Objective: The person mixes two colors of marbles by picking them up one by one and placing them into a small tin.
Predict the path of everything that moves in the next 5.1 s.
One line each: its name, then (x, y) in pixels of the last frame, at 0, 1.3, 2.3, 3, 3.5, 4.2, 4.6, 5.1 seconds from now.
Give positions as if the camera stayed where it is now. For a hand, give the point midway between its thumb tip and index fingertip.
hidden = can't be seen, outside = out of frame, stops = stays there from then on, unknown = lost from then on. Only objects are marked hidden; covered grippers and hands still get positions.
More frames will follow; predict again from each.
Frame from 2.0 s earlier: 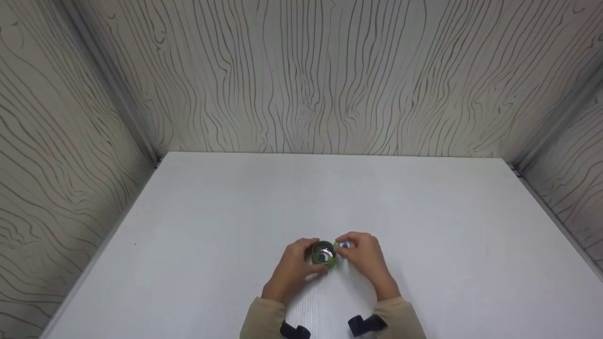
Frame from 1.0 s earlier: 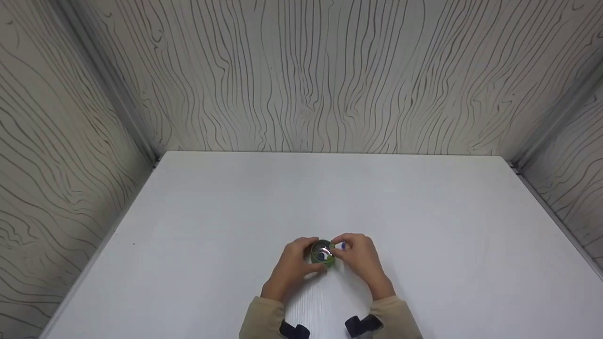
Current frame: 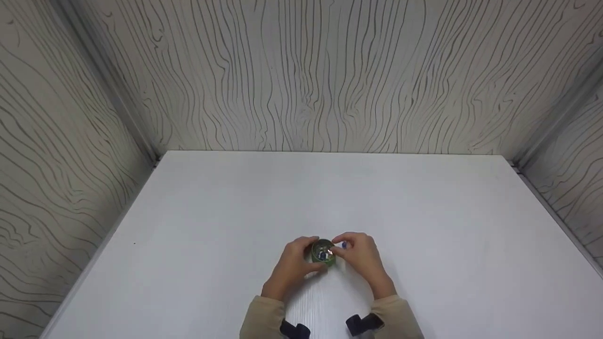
right hand: (339, 254) (360, 246) (361, 263) stops

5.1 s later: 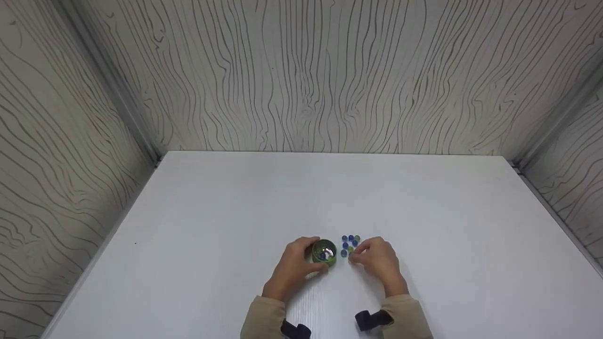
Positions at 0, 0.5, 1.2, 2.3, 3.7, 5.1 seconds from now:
blue glass marble: (351, 254) (351, 252) (350, 251) (345, 246) (337, 246) hidden
right hand: (361, 266) (360, 264) (359, 262) (353, 258) (344, 257) (342, 255)

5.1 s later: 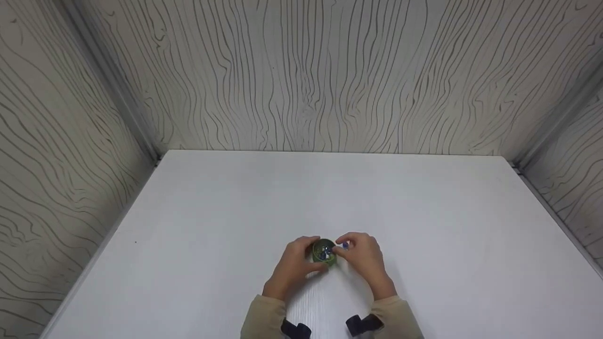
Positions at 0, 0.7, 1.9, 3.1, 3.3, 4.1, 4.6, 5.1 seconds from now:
right hand: (342, 255) (349, 252) (355, 252) (357, 257) stops

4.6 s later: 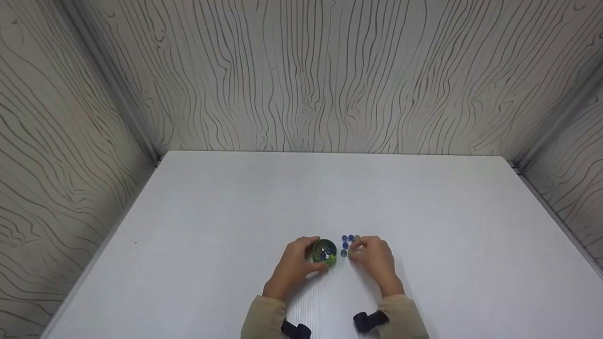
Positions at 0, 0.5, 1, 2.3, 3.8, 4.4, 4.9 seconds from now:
green glass marble: (351, 250) (351, 249) (351, 249) (345, 247) (338, 246) stops
right hand: (358, 260) (359, 259) (358, 257) (353, 256) (344, 255) (342, 255) (338, 256)

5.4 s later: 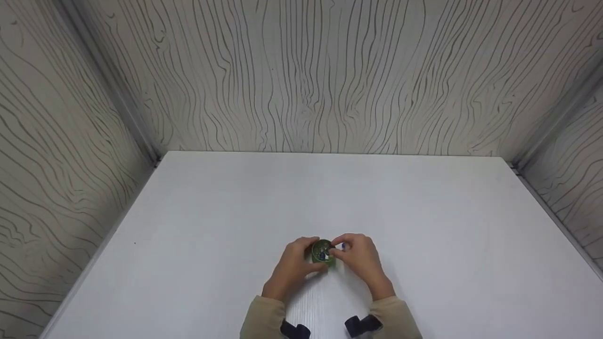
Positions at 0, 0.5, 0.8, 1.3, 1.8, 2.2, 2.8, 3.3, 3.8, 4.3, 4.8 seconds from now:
right hand: (338, 257) (342, 254) (343, 253) (347, 257) stops

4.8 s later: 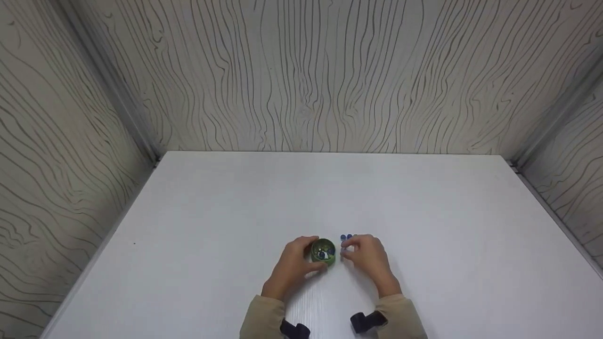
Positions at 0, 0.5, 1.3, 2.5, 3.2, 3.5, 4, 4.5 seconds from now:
blue glass marble: (343, 250) (342, 248) (340, 245) (334, 243) (331, 244) stops
right hand: (349, 258) (348, 255) (347, 253) (340, 252) (337, 253) stops

